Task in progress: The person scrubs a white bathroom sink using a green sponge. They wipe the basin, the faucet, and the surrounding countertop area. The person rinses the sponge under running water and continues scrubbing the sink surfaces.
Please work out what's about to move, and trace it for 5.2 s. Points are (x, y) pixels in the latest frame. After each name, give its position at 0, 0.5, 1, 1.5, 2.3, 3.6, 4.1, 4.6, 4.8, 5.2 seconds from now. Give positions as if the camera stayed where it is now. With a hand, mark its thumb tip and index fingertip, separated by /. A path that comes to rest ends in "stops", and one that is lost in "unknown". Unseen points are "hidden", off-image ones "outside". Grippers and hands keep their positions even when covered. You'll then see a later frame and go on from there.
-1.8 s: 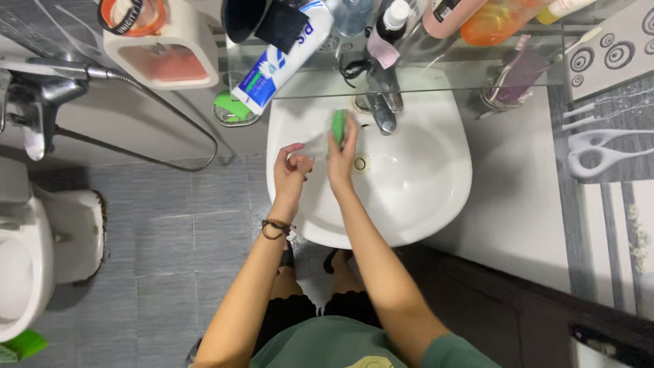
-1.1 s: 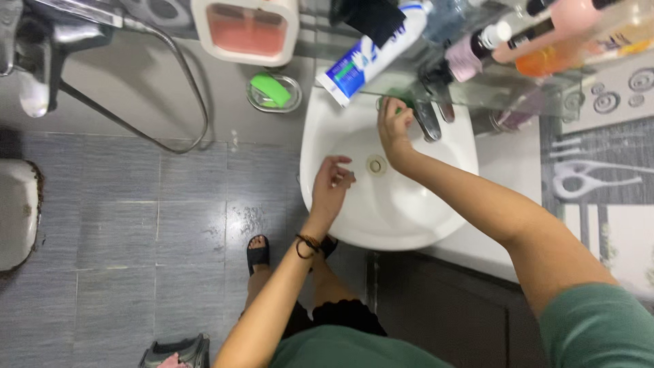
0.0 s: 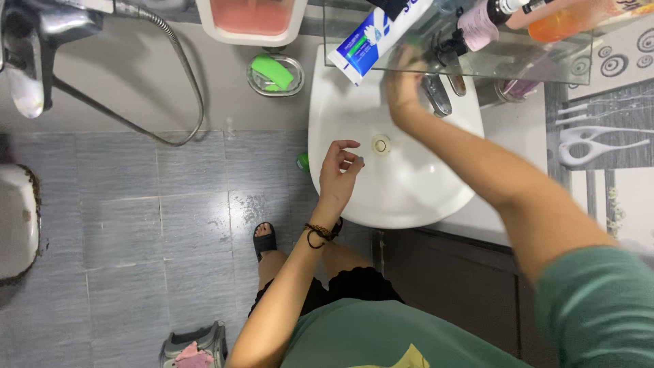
green scrub brush: hidden hidden hidden (393, 95) (382, 75) (351, 135) (377, 126) (391, 118) (408, 113) (383, 117)
left hand: (362, 163)/(357, 147) (369, 163)/(364, 148) (374, 166)/(370, 152) (367, 167)/(362, 153) (352, 180)/(349, 162) (346, 173)/(345, 156) (360, 178)/(359, 163) (364, 178)/(365, 164) stops
right hand: (407, 82)/(404, 55) (418, 83)/(413, 65) (413, 92)/(404, 74) (382, 116)/(397, 88) (357, 84)/(369, 76) (352, 152)/(365, 126) (375, 120)/(391, 124) (385, 111)/(406, 119) (392, 108)/(414, 119) (380, 118)/(406, 118)

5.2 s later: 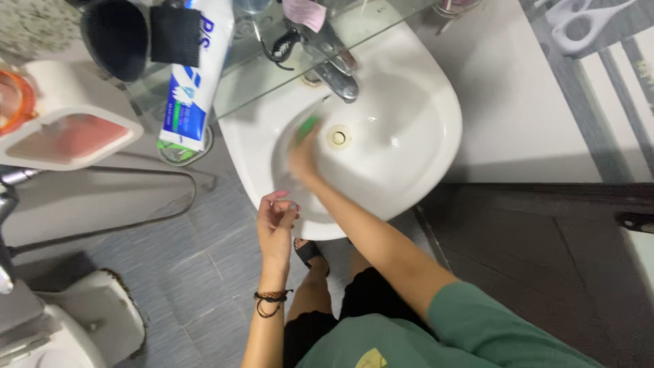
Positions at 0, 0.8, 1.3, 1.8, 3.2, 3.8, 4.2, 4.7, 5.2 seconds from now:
green scrub brush: (307, 127) (332, 188) (338, 202) (388, 110) (308, 138) (305, 156) (331, 135) (345, 131) (321, 151)
left hand: (296, 208)/(289, 193) (317, 193)/(310, 180) (323, 194)/(314, 182) (336, 189)/(325, 177) (289, 200)/(279, 187) (287, 193)/(281, 181) (290, 199)/(283, 184) (292, 211)/(240, 203) (292, 211)/(243, 205)
right hand: (302, 130)/(332, 112) (362, 160)/(366, 131) (351, 213)/(332, 195) (397, 99)/(366, 114) (292, 147)/(321, 120) (325, 143)/(337, 113) (335, 149)/(339, 118) (349, 147)/(351, 116) (334, 160)/(332, 130)

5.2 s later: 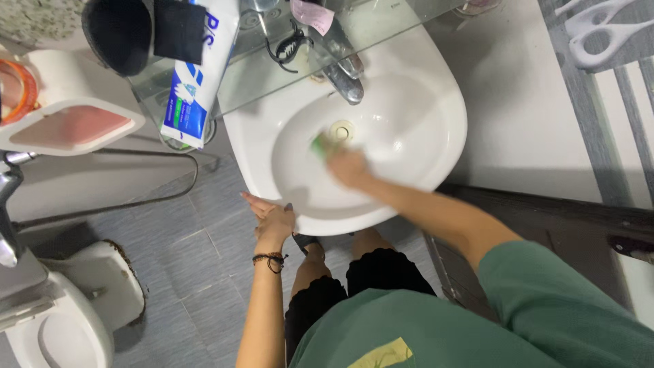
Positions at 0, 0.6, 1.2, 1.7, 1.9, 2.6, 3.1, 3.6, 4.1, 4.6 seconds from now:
green scrub brush: (323, 146) (335, 126) (317, 118) (321, 108) (342, 99) (293, 146) (321, 182) (378, 142) (375, 140) (347, 162)
left hand: (290, 207)/(241, 198) (288, 208)/(238, 198) (291, 207)/(240, 197) (291, 204)/(247, 192) (290, 207)/(241, 199) (293, 204)/(256, 197) (291, 205)/(243, 194) (287, 209)/(238, 198) stops
right hand: (336, 156)/(335, 126) (333, 141)/(339, 120) (308, 102)/(332, 106) (325, 94)/(350, 101) (329, 90)/(351, 98) (282, 157)/(306, 142) (322, 194)/(330, 166) (373, 169)/(363, 144) (374, 163)/(371, 132) (361, 158)/(360, 134)

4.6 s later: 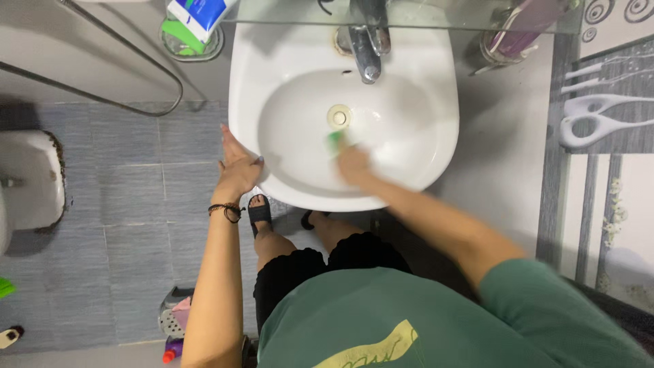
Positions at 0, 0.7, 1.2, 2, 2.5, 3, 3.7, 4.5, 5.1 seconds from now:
green scrub brush: (337, 142) (289, 148) (353, 154) (377, 158) (406, 98) (354, 81) (367, 163) (342, 83) (324, 91)
right hand: (351, 143)/(360, 121) (298, 160)/(302, 138) (374, 152)/(371, 134) (376, 160)/(377, 154) (420, 102)/(393, 106) (375, 91)/(350, 92) (372, 175)/(362, 149) (328, 71)/(351, 85) (301, 87)/(329, 83)

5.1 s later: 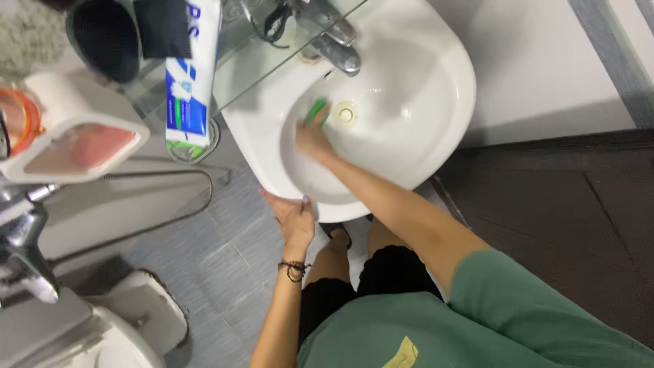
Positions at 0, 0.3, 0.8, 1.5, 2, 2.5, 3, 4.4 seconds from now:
green scrub brush: (318, 110) (383, 104) (354, 147) (452, 146) (483, 77) outside outside (379, 26)
left hand: (306, 196)/(262, 190) (304, 197)/(256, 192) (304, 198)/(257, 190) (363, 195)/(334, 160) (399, 187)/(381, 158) (407, 184)/(386, 159) (410, 183)/(387, 157) (405, 181)/(381, 156)
right hand: (297, 121)/(317, 100) (370, 129)/(373, 97) (366, 152)/(358, 122) (446, 166)/(450, 133) (477, 98)/(480, 59) (429, 11)/outside (382, 9)/outside (387, 53)/(370, 25)

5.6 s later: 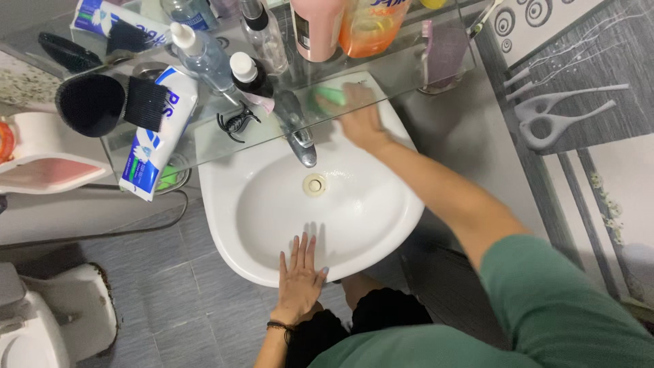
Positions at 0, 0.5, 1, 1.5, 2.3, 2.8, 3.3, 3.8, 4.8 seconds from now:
green scrub brush: (330, 97) (343, 99) (275, 192) (260, 122) (248, 120) (257, 119) (263, 115) (261, 116) (332, 220)
left hand: (325, 267)/(311, 237) (325, 265)/(311, 234) (243, 247)/(203, 230) (243, 250)/(206, 230) (238, 249)/(201, 228) (240, 251)/(205, 231) (237, 253)/(204, 232) (237, 253)/(204, 233) (241, 255)/(210, 238)
right hand: (346, 110)/(333, 98) (348, 119)/(342, 106) (281, 208)/(280, 180) (252, 136)/(259, 110) (237, 137)/(254, 119) (246, 135)/(264, 115) (256, 135)/(264, 107) (267, 134)/(262, 107) (332, 221)/(331, 222)

